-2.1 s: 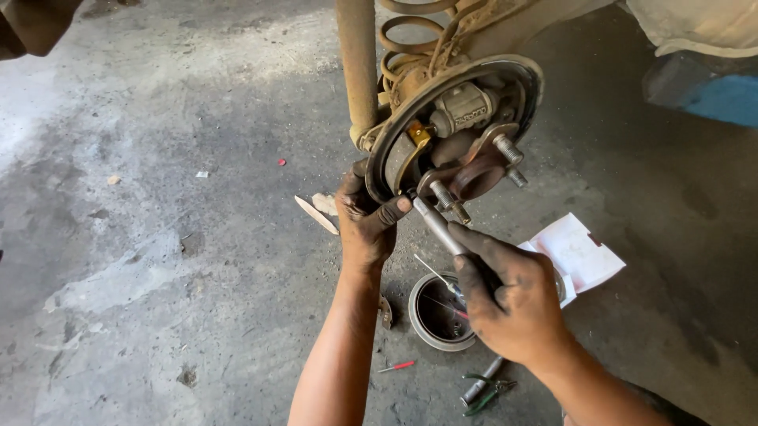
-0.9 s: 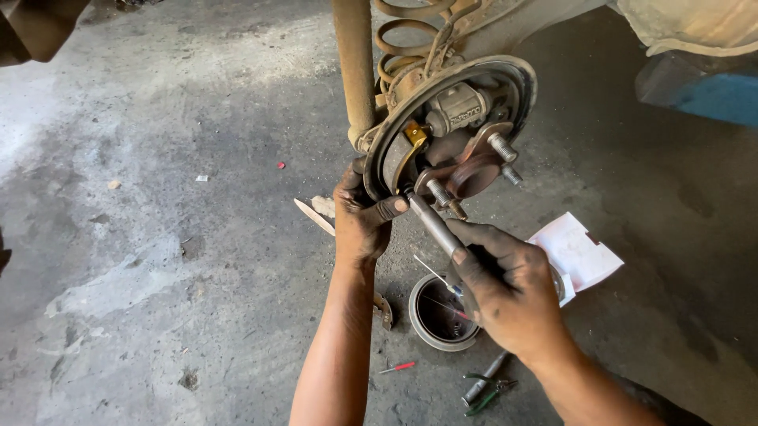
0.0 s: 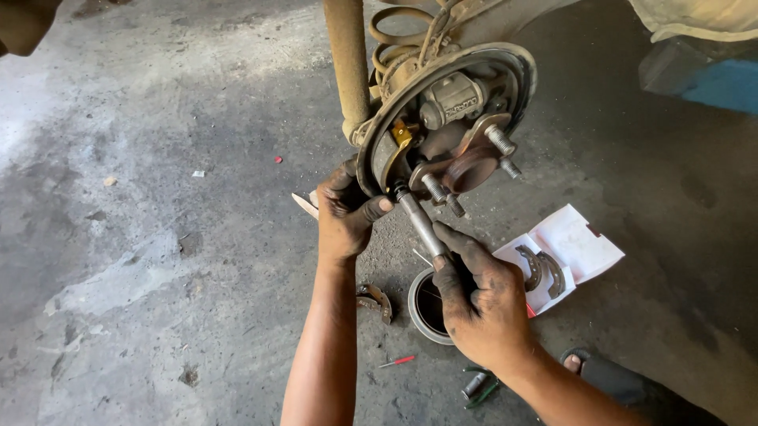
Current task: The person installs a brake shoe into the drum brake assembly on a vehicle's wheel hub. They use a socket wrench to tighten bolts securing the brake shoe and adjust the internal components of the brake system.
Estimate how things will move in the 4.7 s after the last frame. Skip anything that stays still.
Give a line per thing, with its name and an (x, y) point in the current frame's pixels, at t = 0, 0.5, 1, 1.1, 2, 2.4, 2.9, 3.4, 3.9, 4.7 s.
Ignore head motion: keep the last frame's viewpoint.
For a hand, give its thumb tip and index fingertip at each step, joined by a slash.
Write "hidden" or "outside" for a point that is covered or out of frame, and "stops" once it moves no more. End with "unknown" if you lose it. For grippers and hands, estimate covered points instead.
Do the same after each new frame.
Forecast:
left hand: (394, 202)/(382, 176) (399, 194)/(378, 161) (399, 195)/(377, 164) (399, 196)/(378, 162) (407, 195)/(384, 163) (417, 191)/(395, 149) (401, 193)/(381, 168) (404, 190)/(375, 155) (405, 185)/(378, 155) (402, 187)/(379, 160)

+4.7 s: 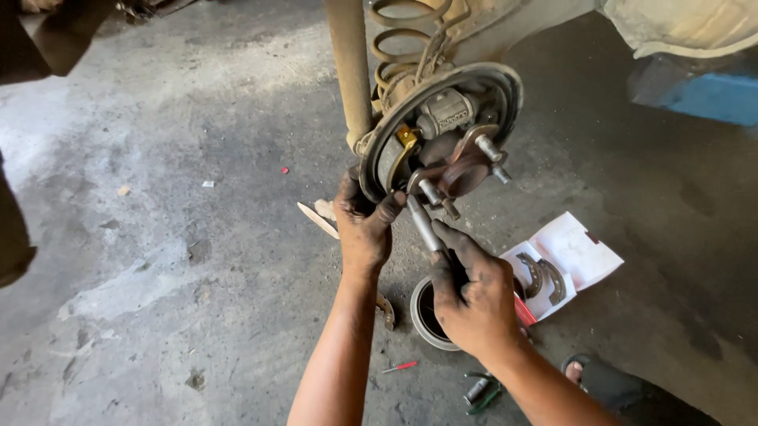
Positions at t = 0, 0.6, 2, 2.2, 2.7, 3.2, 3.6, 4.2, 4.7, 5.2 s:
silver socket wrench: (429, 234) (444, 228) (450, 220) (443, 218) (467, 243) (453, 230) (455, 242) stops
small black hold-down spring: (405, 193) (407, 191) (404, 194) (402, 193) (422, 208) (406, 199) (422, 205) stops
left hand: (401, 191)/(380, 167) (403, 196)/(360, 163) (404, 194)/(360, 159) (399, 194)/(362, 158) (395, 197)/(365, 161) (392, 195)/(374, 170) (394, 194)/(375, 173) (393, 196)/(370, 172) (394, 197)/(370, 173) (395, 197)/(374, 177)
right hand: (435, 258)/(433, 222) (454, 260)/(451, 221) (420, 199)/(415, 194) (415, 200)/(409, 193) (431, 218)/(426, 212) (416, 209)/(415, 201) (425, 215)/(418, 204) (430, 213)/(427, 212) stops

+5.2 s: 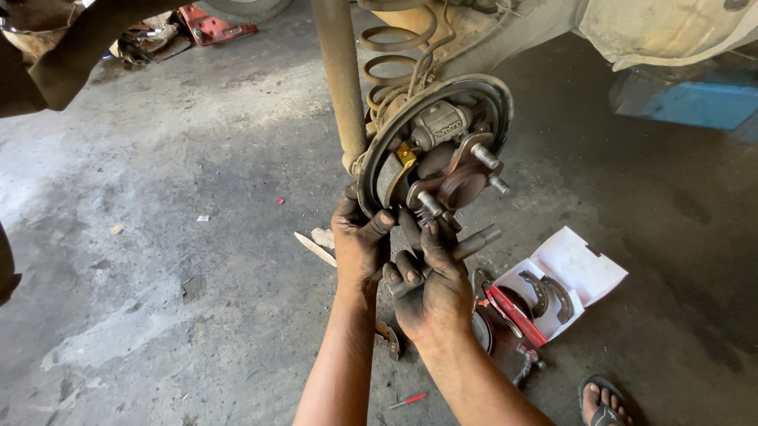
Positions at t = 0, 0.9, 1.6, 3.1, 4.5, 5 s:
silver socket wrench: (459, 250) (445, 240) (440, 233) (423, 235) (423, 226) (452, 247)
small black hold-down spring: (424, 217) (399, 209) (399, 207) (401, 210) (398, 207) (398, 204)
right hand: (431, 223)/(429, 222) (407, 210)/(404, 211) (402, 207)/(400, 222) (417, 214)/(412, 217) (416, 214)/(417, 229) (423, 267)/(431, 252)

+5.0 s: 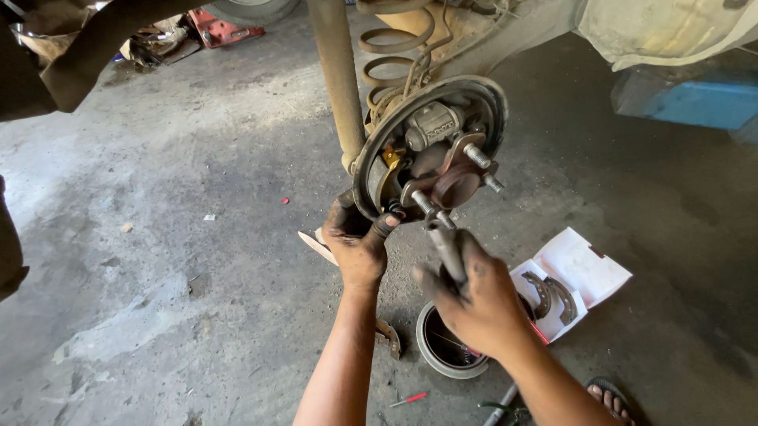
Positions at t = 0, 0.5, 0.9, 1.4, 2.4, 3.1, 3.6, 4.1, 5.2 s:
silver socket wrench: (449, 252) (429, 254) (432, 250) (427, 247) (417, 243) (423, 246) (419, 250) (417, 249) (421, 242)
right hand: (420, 273)/(429, 257) (425, 279)/(416, 227) (432, 272)/(416, 220) (432, 268)/(415, 225) (416, 262)/(416, 224) (430, 277)/(430, 238) (429, 273)/(419, 243) (416, 274)/(413, 252) (423, 256)/(420, 239)

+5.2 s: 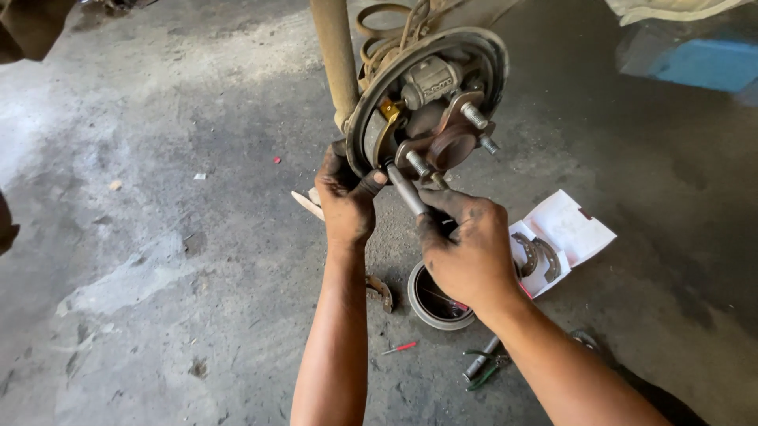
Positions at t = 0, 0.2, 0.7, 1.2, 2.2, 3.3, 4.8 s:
left hand: (386, 169)/(363, 152) (388, 167)/(365, 150) (379, 161)/(366, 144) (392, 161)/(370, 144) (382, 151)/(366, 131) (386, 159)/(367, 134) (388, 156)/(372, 134)
right hand: (417, 215)/(414, 198) (417, 216)/(414, 197) (421, 221)/(421, 200) (422, 222)/(417, 200) (420, 226)/(414, 177) (424, 232)/(420, 204) (431, 222)/(423, 201)

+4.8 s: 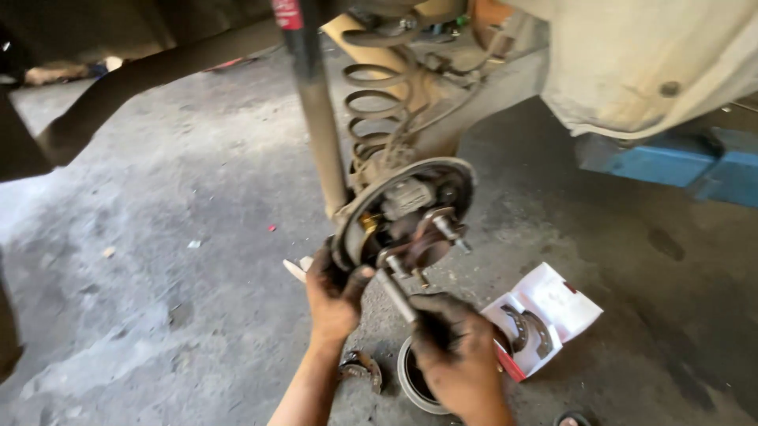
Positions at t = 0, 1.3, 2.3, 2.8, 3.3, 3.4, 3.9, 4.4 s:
silver socket wrench: (404, 306) (391, 305) (386, 303) (392, 297) (389, 297) (388, 305) (388, 301) (392, 296)
left hand: (372, 267)/(359, 242) (364, 267)/(355, 240) (363, 271)/(353, 252) (366, 270)/(352, 247) (374, 264)/(353, 243) (374, 265)/(352, 243) (372, 263)/(343, 233) (374, 262)/(348, 234)
right hand: (412, 328)/(405, 307) (401, 333)/(396, 309) (397, 328)/(388, 309) (402, 334)/(396, 303) (396, 326)/(393, 307) (393, 322)/(392, 305) (393, 327)/(392, 309) (394, 330)/(390, 309)

